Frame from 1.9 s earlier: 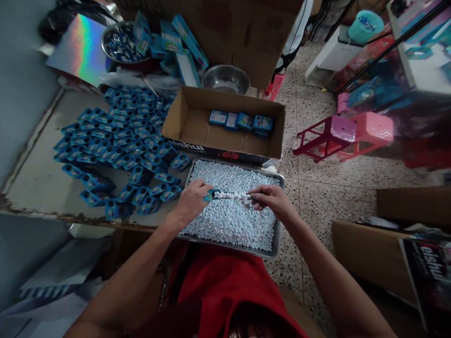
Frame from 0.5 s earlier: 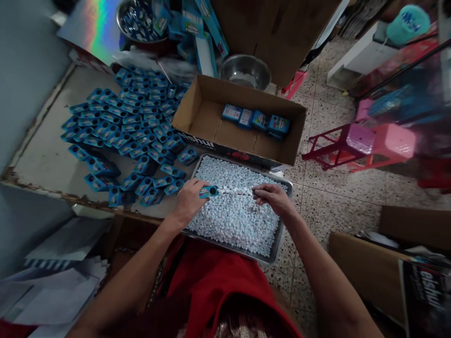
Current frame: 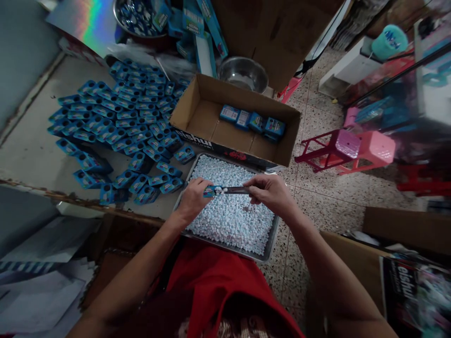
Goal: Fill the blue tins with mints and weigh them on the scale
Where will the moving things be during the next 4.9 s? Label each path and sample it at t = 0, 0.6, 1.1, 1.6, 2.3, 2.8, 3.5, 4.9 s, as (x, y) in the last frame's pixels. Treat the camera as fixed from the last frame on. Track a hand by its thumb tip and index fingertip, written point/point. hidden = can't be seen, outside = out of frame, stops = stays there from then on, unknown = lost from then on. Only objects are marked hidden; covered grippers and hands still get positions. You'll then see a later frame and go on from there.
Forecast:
narrow metal scoop: (237, 190) (239, 199) (231, 198) (228, 201) (242, 207) (223, 203) (268, 207) (242, 206)
blue mint tin: (212, 191) (208, 197) (205, 199) (207, 200) (190, 202) (200, 202) (153, 208) (159, 200)
blue mint tin: (229, 114) (229, 114) (229, 114) (229, 114) (229, 114) (229, 114) (229, 114) (190, 129)
left hand: (209, 195)/(213, 188) (213, 205)/(211, 193) (206, 206)/(207, 196) (209, 205)/(209, 196) (196, 207)/(192, 196) (203, 210)/(202, 198) (161, 208)/(151, 204) (192, 131)/(200, 129)
right hand: (248, 189)/(243, 188) (245, 199)/(244, 200) (249, 197)/(247, 196) (242, 200)/(238, 200) (245, 208)/(246, 207) (238, 202)/(236, 199) (280, 213)/(281, 212) (259, 211)/(255, 210)

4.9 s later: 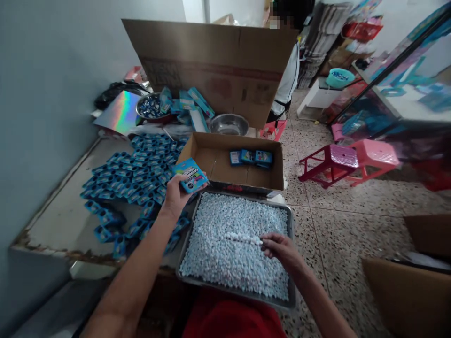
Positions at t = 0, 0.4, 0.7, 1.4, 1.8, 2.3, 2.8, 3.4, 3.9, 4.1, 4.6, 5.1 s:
narrow metal scoop: (246, 239) (241, 242) (239, 242) (252, 229) (250, 220) (260, 218) (247, 232) (237, 223) (252, 222) (255, 237) (237, 231) (234, 229)
blue mint tin: (190, 176) (208, 234) (218, 231) (224, 225) (227, 223) (221, 225) (202, 234) (215, 230) (213, 228) (205, 234) (205, 233) (215, 234)
left hand: (190, 178)/(197, 175) (201, 227)/(208, 227) (210, 228)/(215, 228) (228, 238)/(227, 225) (228, 232)/(225, 222) (221, 228)/(221, 221) (200, 237)/(201, 229) (215, 234)/(217, 226) (217, 233)/(213, 224) (207, 239)/(204, 229) (202, 239)/(204, 229) (215, 239)/(218, 229)
right hand: (263, 242)/(261, 242) (260, 245)/(258, 241) (250, 243)/(250, 240) (261, 224)/(262, 223) (257, 217)/(257, 218) (274, 218)/(269, 217) (245, 230)/(247, 233) (251, 218)/(250, 217) (269, 224)/(267, 221) (260, 235)/(263, 235) (252, 231)/(253, 229) (245, 224)/(244, 223)

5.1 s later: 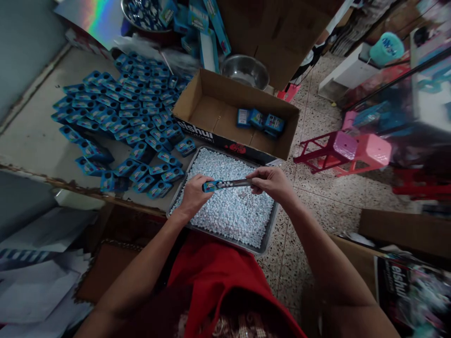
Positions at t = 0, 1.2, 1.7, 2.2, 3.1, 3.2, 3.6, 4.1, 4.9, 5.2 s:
narrow metal scoop: (234, 183) (227, 186) (247, 194) (244, 199) (234, 196) (233, 195) (232, 196) (241, 182) (267, 192) (237, 189)
blue mint tin: (211, 186) (204, 189) (151, 219) (155, 183) hidden hidden hidden hidden hidden hidden
blue mint tin: (243, 117) (243, 117) (243, 117) (243, 117) (245, 115) (245, 117) (236, 114) (218, 175) (210, 178) (202, 175)
left hand: (210, 190)/(215, 182) (205, 194)/(206, 185) (155, 220)/(149, 213) (160, 183)/(152, 180) (251, 119)/(246, 107) (251, 125)/(247, 112) (234, 118)/(238, 96) (215, 177)/(218, 170) (213, 181)/(208, 175) (205, 183)/(214, 174)
right hand: (247, 180)/(245, 180) (239, 185)/(236, 183) (257, 199)/(258, 197) (255, 203)/(257, 202) (232, 195)/(230, 200) (233, 196)/(231, 200) (245, 198)/(241, 200) (260, 183)/(257, 184) (278, 191)/(277, 191) (239, 189)/(239, 190)

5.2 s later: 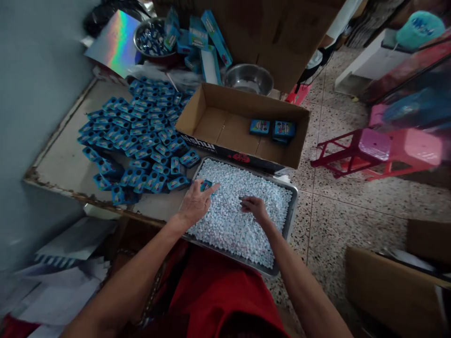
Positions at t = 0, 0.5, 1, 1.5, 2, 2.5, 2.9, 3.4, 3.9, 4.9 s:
narrow metal scoop: (243, 200) (244, 201) (240, 198) (266, 211) (241, 205) (234, 201) (256, 197) (241, 202) (225, 204) (217, 203)
blue mint tin: (206, 187) (208, 197) (219, 198) (210, 198) (203, 202) (211, 201) (206, 201) (200, 202) (204, 202) (195, 204)
left hand: (208, 196)/(216, 186) (203, 197)/(209, 192) (216, 200)/(216, 198) (210, 202)/(209, 193) (200, 206)/(200, 199) (209, 206)/(210, 199) (211, 208)/(209, 198) (201, 208)/(199, 197) (208, 210)/(206, 198) (197, 212)/(196, 199)
right hand: (246, 200)/(246, 201) (264, 205)/(261, 203) (254, 196)/(252, 196) (275, 210)/(277, 211) (254, 205)/(253, 205) (247, 197)/(244, 198) (273, 200)/(272, 198) (256, 203)/(256, 202) (239, 204)/(233, 203) (231, 202)/(231, 201)

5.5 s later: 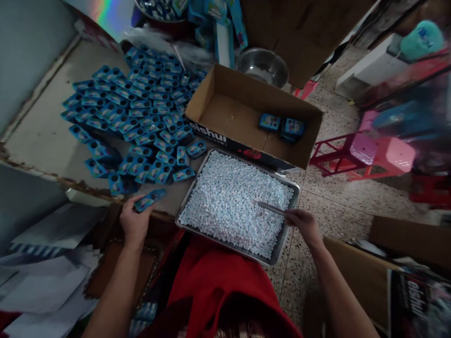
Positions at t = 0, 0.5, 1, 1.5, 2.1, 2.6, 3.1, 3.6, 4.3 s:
narrow metal scoop: (272, 207) (241, 199) (238, 203) (262, 204) (258, 189) (266, 187) (254, 196) (255, 195) (259, 193)
blue mint tin: (270, 122) (270, 122) (268, 120) (219, 168) (230, 182) (224, 181) (223, 158) (251, 183) (228, 191)
left hand: (154, 203)/(145, 197) (215, 144)/(215, 136) (267, 129)/(270, 122) (234, 181)/(224, 150) (227, 188)/(231, 172) (220, 186)/(220, 176) (224, 165)/(217, 157) (248, 190)/(243, 181) (227, 196)/(227, 187)
right hand: (285, 213)/(285, 212) (240, 196)/(238, 201) (253, 205)/(248, 209) (285, 208)/(279, 207) (274, 190)/(271, 190) (283, 192)/(280, 191) (260, 196)/(259, 197) unknown

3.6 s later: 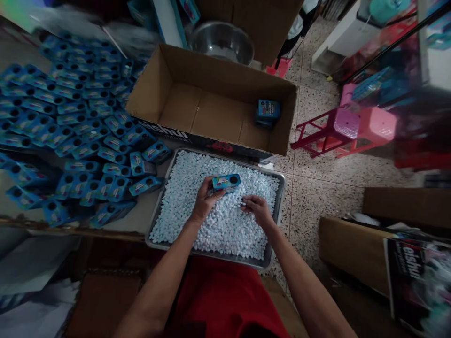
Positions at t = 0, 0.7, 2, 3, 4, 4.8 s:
narrow metal scoop: (233, 194) (229, 195) (245, 203) (256, 194) (204, 203) (250, 215)
blue mint tin: (225, 181) (196, 197) (206, 185) (184, 199) (185, 204) (131, 205)
left hand: (222, 190)/(217, 180) (195, 203)/(194, 191) (206, 193)/(201, 181) (188, 208)/(180, 196) (186, 211)/(181, 200) (137, 210)/(125, 207)

